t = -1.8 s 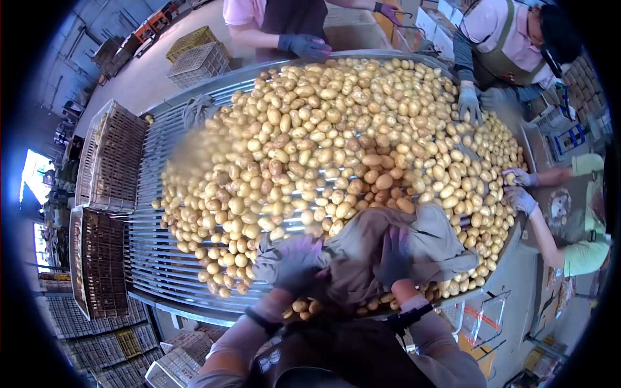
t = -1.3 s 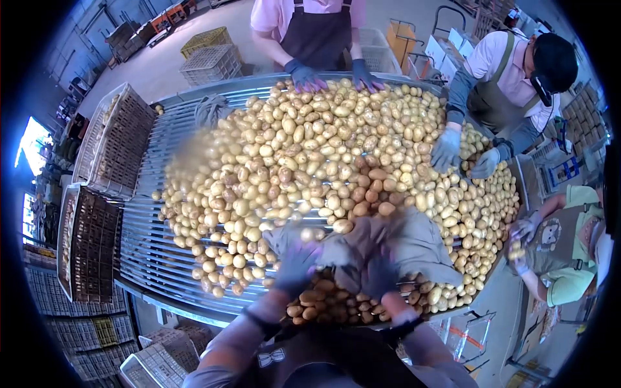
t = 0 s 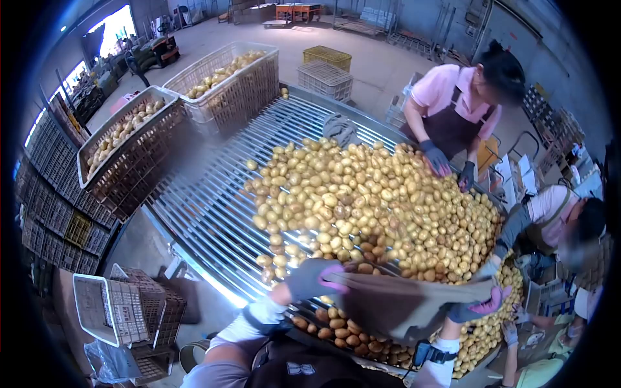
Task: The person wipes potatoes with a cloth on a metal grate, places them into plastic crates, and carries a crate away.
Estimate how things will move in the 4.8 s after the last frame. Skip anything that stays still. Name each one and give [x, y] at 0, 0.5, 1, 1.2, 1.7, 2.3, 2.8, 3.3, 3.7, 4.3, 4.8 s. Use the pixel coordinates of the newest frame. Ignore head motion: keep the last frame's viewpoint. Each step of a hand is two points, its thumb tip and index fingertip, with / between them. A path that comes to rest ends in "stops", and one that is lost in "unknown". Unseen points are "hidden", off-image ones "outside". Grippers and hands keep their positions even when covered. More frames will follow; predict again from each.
grey wiping cloth: [403, 301] [317, 199] [344, 206] [357, 228] [400, 272] [433, 253] [411, 270] [401, 249] [404, 264] [399, 263] [393, 255]
left hand: [344, 289]/[342, 270] [287, 189]/[278, 170] [326, 215]/[320, 201] [349, 242]/[342, 229] [403, 256]/[408, 232] [430, 230]/[436, 206] [384, 276]/[392, 264] [395, 242]/[394, 224] [382, 279]/[387, 262] [378, 290]/[383, 274] [382, 278]/[385, 266]
right hand: [484, 281]/[493, 287] [341, 173]/[346, 165] [339, 184]/[347, 188] [363, 217]/[370, 214] [437, 269]/[442, 272] [463, 223]/[464, 224] [420, 281]/[430, 262] [417, 227]/[418, 219] [410, 279]/[415, 262] [408, 286]/[415, 268] [407, 273]/[412, 260]

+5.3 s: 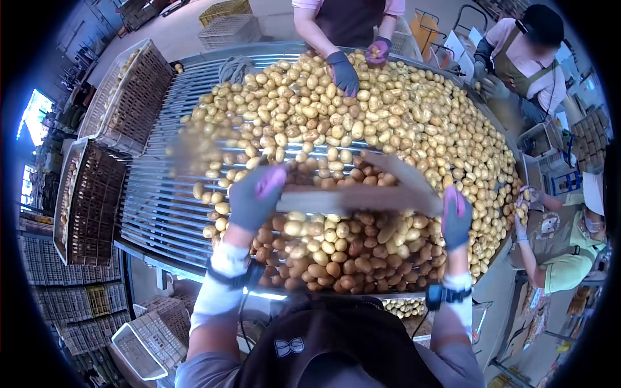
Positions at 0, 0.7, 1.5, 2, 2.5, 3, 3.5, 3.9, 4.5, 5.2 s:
grey wiping cloth: [354, 197] [354, 189] [346, 220] [374, 238] [378, 235] [359, 255] [161, 229] [192, 238] stops
handful of small potatoes: hidden hidden hidden hidden hidden hidden hidden hidden [391, 247] [422, 348]
left hand: [285, 176]/[282, 169] [353, 186]/[355, 162] [305, 223]/[312, 198] [274, 226]/[269, 188] [249, 216]/[238, 165] [326, 241]/[329, 220] [168, 249]/[163, 242] [246, 244]/[236, 237] [333, 242]/[339, 230] [354, 253]/[357, 230]
right hand: [444, 195]/[441, 192] [379, 184]/[399, 163] [414, 209]/[423, 194] [463, 206]/[471, 188] [444, 216]/[444, 207] [403, 262]/[411, 233] [403, 238]/[406, 226] [350, 215]/[351, 202] [406, 237]/[388, 228] [433, 346]/[430, 340]

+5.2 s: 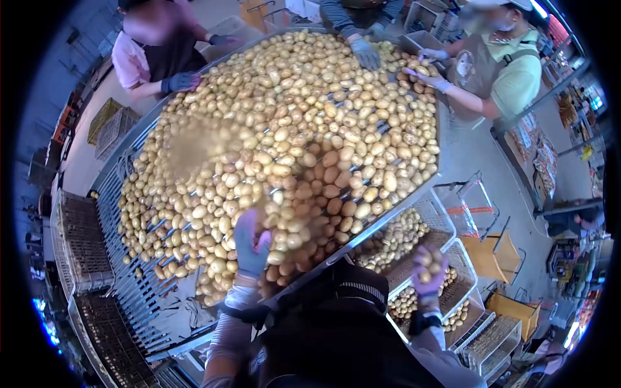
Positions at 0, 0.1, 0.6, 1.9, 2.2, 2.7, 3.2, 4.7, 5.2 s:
handful of small potatoes: [429, 264] [441, 282] hidden hidden hidden hidden hidden hidden hidden
handful of small potatoes: hidden hidden hidden hidden hidden [287, 241] [425, 232] hidden hidden
left hand: [268, 231]/[255, 211] [249, 230]/[235, 215] [287, 241]/[283, 233] [284, 259]/[286, 252] [293, 262]/[286, 249] [261, 244]/[256, 230] [270, 221]/[259, 199] [272, 224]/[267, 207] [272, 224]/[268, 207]
right hand: [438, 254]/[430, 251] [451, 274]/[444, 269] [314, 236]/[311, 222] [306, 266]/[312, 248] [303, 269]/[304, 252] [299, 232]/[286, 237] [439, 226]/[426, 223] [310, 229]/[302, 206] [310, 229]/[303, 207]

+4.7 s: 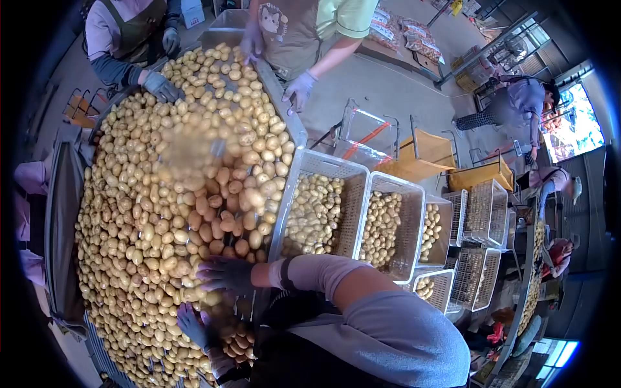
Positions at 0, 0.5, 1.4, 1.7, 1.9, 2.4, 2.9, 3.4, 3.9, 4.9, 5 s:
oblong yellow potato: hidden hidden hidden hidden hidden [185, 271] [186, 266] [272, 242] [435, 176] hidden hidden
left hand: [201, 309]/[187, 300] [201, 310]/[187, 300] [201, 310]/[181, 304] [197, 308]/[180, 305] [197, 307]/[178, 304] [169, 288]/[155, 280] [185, 275]/[177, 262] [187, 286]/[170, 275] [168, 312]/[158, 300] [165, 333]/[168, 312] [164, 333]/[167, 312]
right hand: [226, 293]/[203, 285] [226, 295]/[203, 286] [180, 214]/[173, 200] [163, 179]/[156, 166] [150, 255]/[138, 248] [186, 276]/[178, 270] [187, 276]/[178, 259] [266, 246]/[263, 227] [439, 178]/[438, 179] [148, 217]/[136, 208] [153, 253]/[141, 247]

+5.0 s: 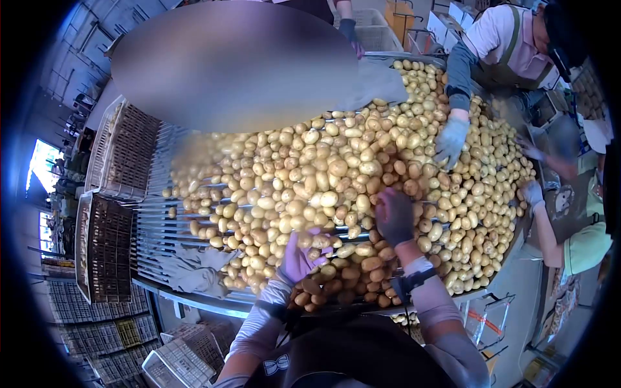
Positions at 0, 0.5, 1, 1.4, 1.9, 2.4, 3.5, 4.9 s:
handful of small potatoes: [313, 245] [312, 244] [305, 258] [361, 271] [430, 353] hidden hidden hidden
left hand: [292, 229]/[318, 227] [285, 229]/[319, 228] [276, 245]/[311, 239] [358, 295]/[365, 271] [381, 316]/[392, 289] [328, 270]/[325, 244] [351, 245]/[348, 227] [292, 219]/[305, 202]
right hand: [383, 203]/[385, 189] [374, 230]/[377, 219] [365, 249]/[371, 244] [377, 252]/[367, 249] [446, 354]/[441, 351] [431, 318]/[441, 314] [369, 228]/[382, 209] [347, 232]/[346, 215]

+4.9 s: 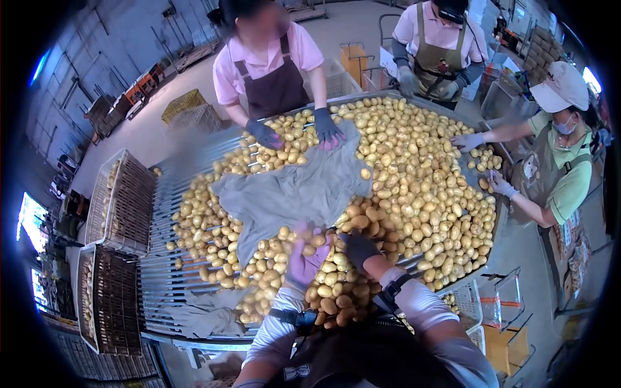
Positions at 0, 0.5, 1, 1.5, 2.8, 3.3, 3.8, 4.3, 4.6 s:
handful of small potatoes: [312, 242] [328, 255] [458, 353] hidden hidden hidden hidden hidden hidden
handful of small potatoes: hidden hidden hidden hidden hidden [385, 265] [464, 326] hidden hidden
left hand: [299, 237]/[307, 222] [304, 251]/[316, 241] [446, 357]/[468, 337] [396, 296]/[404, 273] [347, 283]/[348, 269] [322, 254]/[315, 242] [381, 276]/[385, 256] [365, 231]/[368, 213] [354, 238]/[356, 229]
right hand: [346, 246]/[342, 233] [343, 247]/[339, 239] [476, 356]/[475, 340] [450, 355]/[447, 355] [356, 241]/[352, 231] [385, 252]/[377, 253] [476, 320]/[467, 315] [405, 257]/[410, 246] [387, 225]/[390, 218]

